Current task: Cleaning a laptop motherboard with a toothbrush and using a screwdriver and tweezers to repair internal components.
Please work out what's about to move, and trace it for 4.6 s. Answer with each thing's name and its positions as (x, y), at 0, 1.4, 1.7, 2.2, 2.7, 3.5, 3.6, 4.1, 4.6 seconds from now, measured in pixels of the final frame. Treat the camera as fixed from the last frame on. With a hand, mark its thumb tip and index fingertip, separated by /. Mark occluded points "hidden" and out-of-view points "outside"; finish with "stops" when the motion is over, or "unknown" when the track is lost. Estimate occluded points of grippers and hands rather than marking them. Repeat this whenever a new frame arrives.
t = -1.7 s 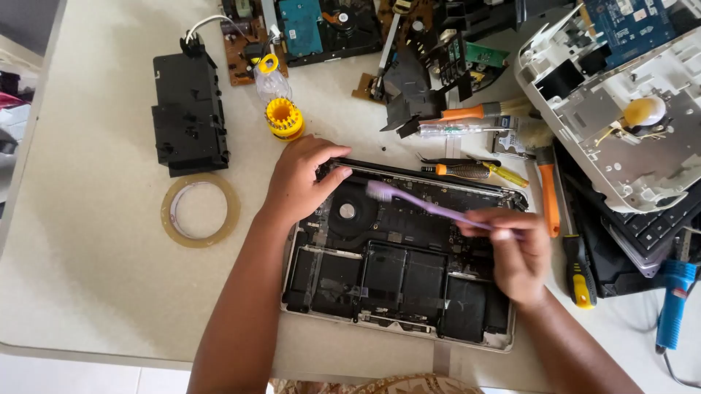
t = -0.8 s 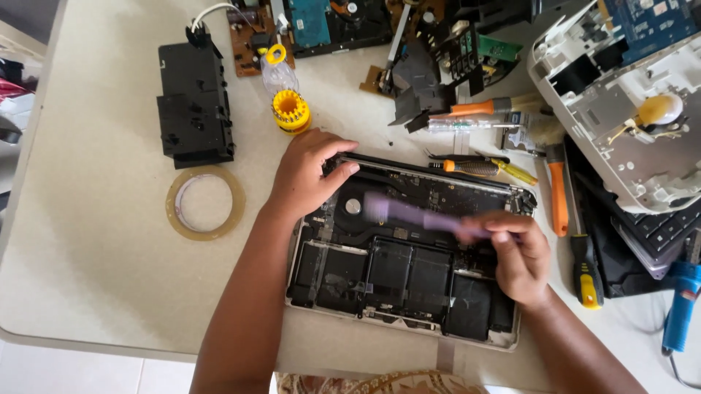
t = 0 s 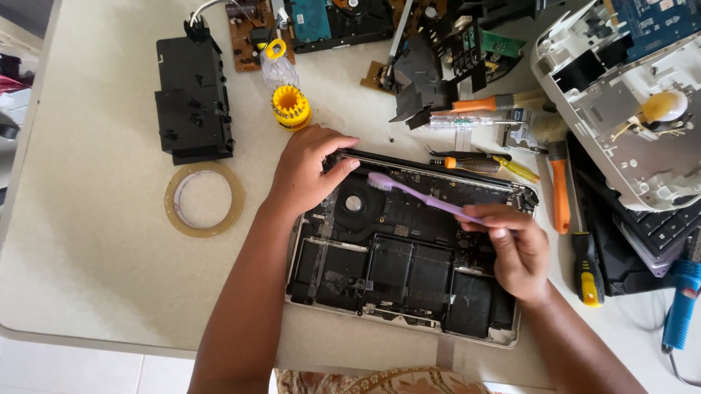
purple toothbrush: (440, 205) (451, 208) (452, 206) (455, 206) (475, 203) stops
left hand: (356, 160)/(358, 142) (370, 194)/(368, 144) (362, 217)/(372, 146) (355, 188)/(366, 142) (362, 215)/(374, 137) (372, 192)/(364, 136) (371, 202)/(369, 138) (345, 199)/(358, 124) (364, 185)/(362, 127)
right hand: (497, 225)/(487, 222) (515, 226)/(503, 220) (520, 225)/(508, 218) (520, 224)/(509, 217) (522, 220)/(551, 206) (524, 219)/(563, 196) stops

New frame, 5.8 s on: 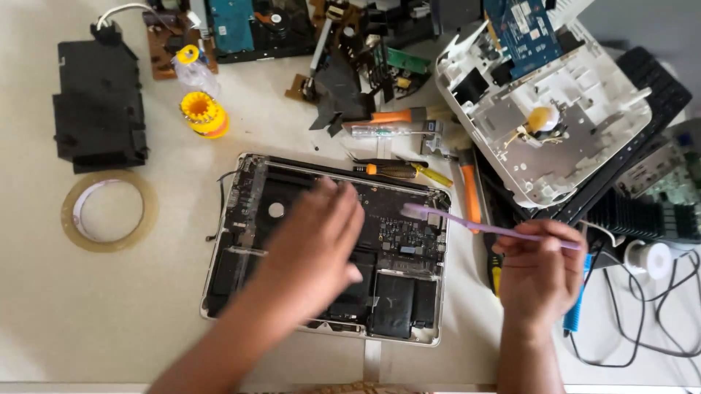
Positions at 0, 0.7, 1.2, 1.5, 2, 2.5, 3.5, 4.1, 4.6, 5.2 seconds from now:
purple toothbrush: (491, 229) (507, 249) (521, 245) (490, 230) (477, 231) (484, 230) (485, 227) stops
left hand: (355, 273)/(359, 204) (409, 297)/(402, 244) (412, 297)/(403, 239) (400, 267)/(403, 248) (401, 266)/(403, 255) (408, 255)/(405, 247) (405, 241)/(408, 249) (363, 250)/(373, 245) (384, 271)/(381, 242) (385, 277)/(380, 243)
right hand: (545, 241)/(545, 229) (576, 255)/(563, 253) (595, 255)/(582, 253) (555, 250)/(543, 241) (546, 254)/(533, 241) (552, 255)/(540, 241) (546, 246)/(540, 237) (548, 245)/(539, 235) (550, 245)/(542, 238) (549, 246)/(543, 240)

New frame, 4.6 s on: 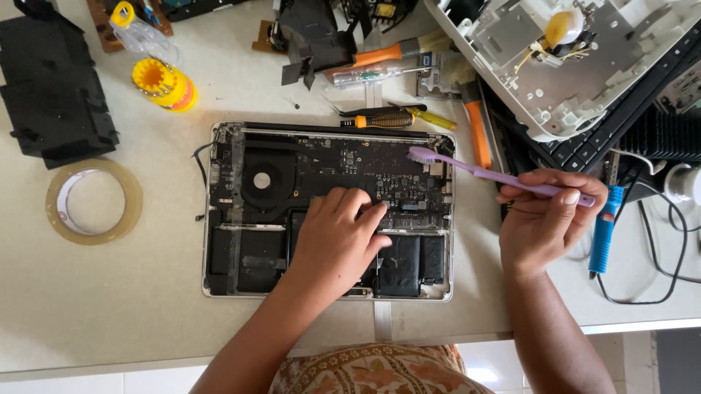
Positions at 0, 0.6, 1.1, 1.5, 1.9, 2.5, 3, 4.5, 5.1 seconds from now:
purple toothbrush: (499, 177) (501, 179) (502, 176) (502, 177) (502, 180) (506, 182) (512, 210) (503, 203) (507, 201)
left hand: (385, 239)/(378, 208) (387, 244)/(379, 209) (388, 241)/(377, 213) (392, 228)/(381, 213) (394, 220)/(375, 217) (399, 219)/(379, 219) (402, 218)/(401, 212) (405, 211)/(398, 229) (408, 215)/(404, 203)
right hand: (574, 193)/(565, 184) (573, 193)/(566, 186) (574, 191)/(565, 182) (573, 191)/(563, 182) (574, 192)/(564, 185) (579, 194)/(570, 187) (593, 209)/(583, 197) (577, 192)/(575, 180) (584, 187)/(579, 172)

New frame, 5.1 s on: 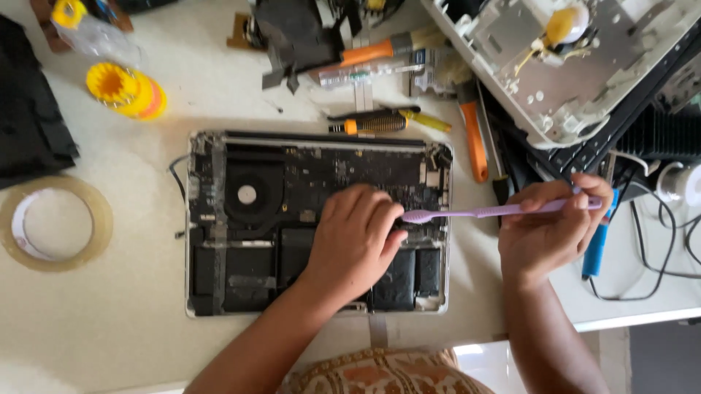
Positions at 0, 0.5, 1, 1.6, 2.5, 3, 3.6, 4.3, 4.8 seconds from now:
purple toothbrush: (501, 210) (501, 210) (511, 203) (527, 205) (507, 208) (493, 235) stops
left hand: (399, 226)/(395, 216) (399, 223)/(389, 223) (397, 235)/(395, 218) (403, 220)/(403, 220) (406, 270)/(409, 231) (410, 281)/(407, 235) (410, 278)/(404, 235) (408, 278)/(404, 237) (404, 280)/(398, 242)
right hand: (581, 199)/(576, 182) (584, 197)/(576, 180) (604, 200)/(615, 154) (627, 210)/(620, 173) (593, 211)/(579, 211) (571, 251)/(556, 248) (567, 250)/(554, 245) (553, 240)/(543, 236) (559, 236)/(552, 231)

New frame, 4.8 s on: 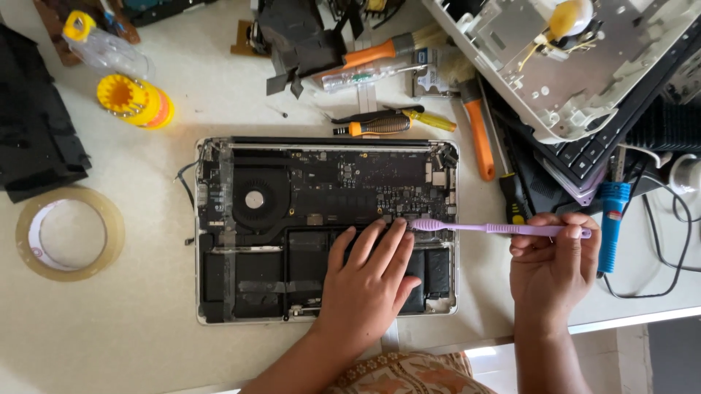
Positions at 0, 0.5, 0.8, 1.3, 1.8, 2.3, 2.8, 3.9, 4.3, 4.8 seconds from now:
purple toothbrush: (501, 229) (501, 224) (505, 226) (494, 225) (497, 222) (496, 229) (493, 223) (495, 217) (496, 214) (486, 207)
right hand: (574, 226)/(566, 222) (573, 222)/(565, 220) (576, 223)/(570, 223) (564, 223)/(558, 221) (568, 223)/(564, 217) (566, 229)/(561, 227) (563, 217)/(554, 218) (568, 207)/(558, 208) (562, 200)/(560, 208) (531, 197)/(524, 176)

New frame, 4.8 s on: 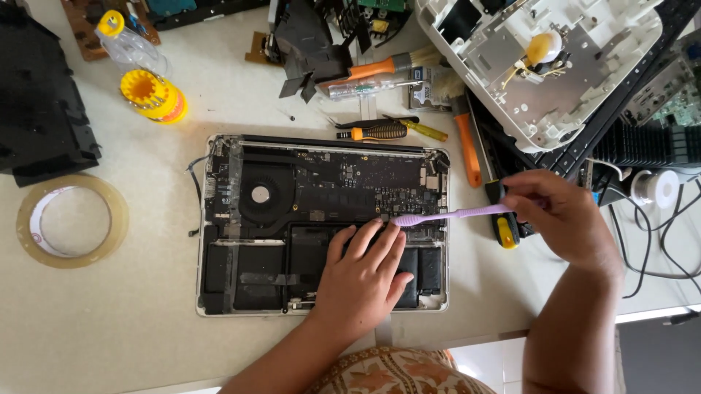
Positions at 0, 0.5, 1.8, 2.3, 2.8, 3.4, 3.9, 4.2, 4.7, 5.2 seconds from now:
purple toothbrush: (471, 212) (457, 216) (460, 219) (454, 224) stops
right hand: (511, 202)/(505, 184) (488, 219)/(482, 206) (476, 224)/(468, 214) (469, 230)/(462, 218) (473, 229)/(465, 216) (474, 229)/(469, 217) (474, 231)/(467, 219) stops

